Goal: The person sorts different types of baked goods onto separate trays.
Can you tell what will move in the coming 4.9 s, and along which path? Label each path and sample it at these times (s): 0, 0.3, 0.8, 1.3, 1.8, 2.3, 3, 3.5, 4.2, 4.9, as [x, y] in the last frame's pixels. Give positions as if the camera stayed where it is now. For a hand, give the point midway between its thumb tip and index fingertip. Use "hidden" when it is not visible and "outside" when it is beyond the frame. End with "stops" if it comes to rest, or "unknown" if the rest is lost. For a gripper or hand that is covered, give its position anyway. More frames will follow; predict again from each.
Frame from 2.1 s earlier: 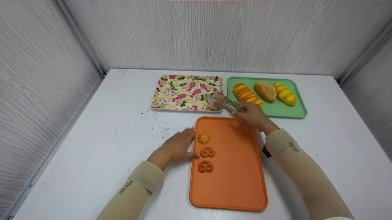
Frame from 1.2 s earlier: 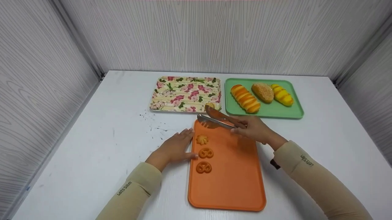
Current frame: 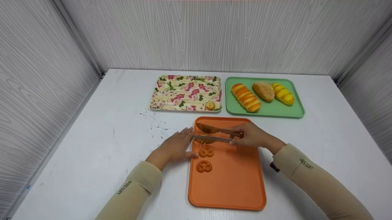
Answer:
metal tongs: [221, 135] [221, 135] [221, 135] [220, 120] [216, 107] [213, 104] [213, 104] [214, 101] [220, 110] [225, 126]
flower-shaped cookie: [202, 139] [202, 139] [203, 138] [203, 123] [200, 107] stops
right hand: [223, 135] [223, 135] [223, 134] [223, 120] [217, 107] [214, 104] [214, 104] [216, 102] [221, 111] [227, 127]

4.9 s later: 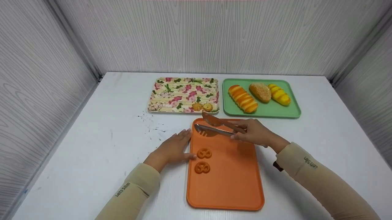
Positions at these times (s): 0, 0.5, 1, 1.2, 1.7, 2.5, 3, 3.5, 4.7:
metal tongs: [222, 127] [223, 140] [223, 147] [223, 147] [223, 148] [224, 140] [221, 121] [219, 104] [221, 99]
pretzel-shaped cookie: [204, 153] [204, 153] [204, 153] [204, 153] [204, 153] [205, 147] [204, 123] [203, 103] [209, 97]
right hand: [225, 129] [227, 139] [227, 146] [227, 145] [228, 147] [230, 139] [226, 121] [221, 105] [220, 99]

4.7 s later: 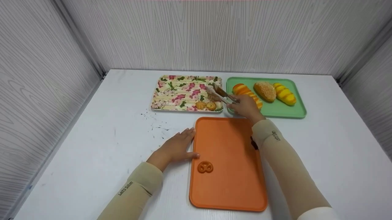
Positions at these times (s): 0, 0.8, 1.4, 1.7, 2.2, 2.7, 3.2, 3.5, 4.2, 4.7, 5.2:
metal tongs: [225, 98] [226, 95] [230, 93] [231, 97] [228, 118] [228, 140] [227, 156] [225, 160] stops
right hand: [224, 98] [226, 95] [231, 93] [234, 99] [233, 120] [232, 140] [232, 154] [230, 157] stops

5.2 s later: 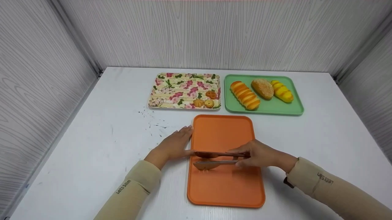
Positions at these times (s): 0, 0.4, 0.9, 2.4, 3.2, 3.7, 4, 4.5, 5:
metal tongs: [222, 159] [226, 151] [225, 133] [213, 97] [211, 94] [211, 94] [211, 95] [212, 90] [225, 87]
pretzel-shaped cookie: [204, 164] [206, 159] [207, 138] [200, 96] stops
right hand: [228, 156] [231, 150] [232, 133] [215, 98] [213, 95] [213, 96] [212, 96] [215, 92] [226, 88]

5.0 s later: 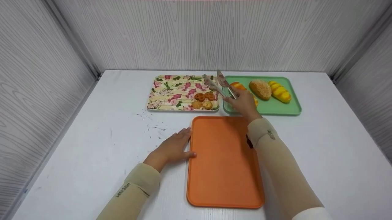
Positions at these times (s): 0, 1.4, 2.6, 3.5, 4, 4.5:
metal tongs: [223, 88] [278, 88] [314, 102] [314, 108] stops
right hand: [224, 89] [277, 87] [309, 100] [313, 105] [309, 107] [312, 105]

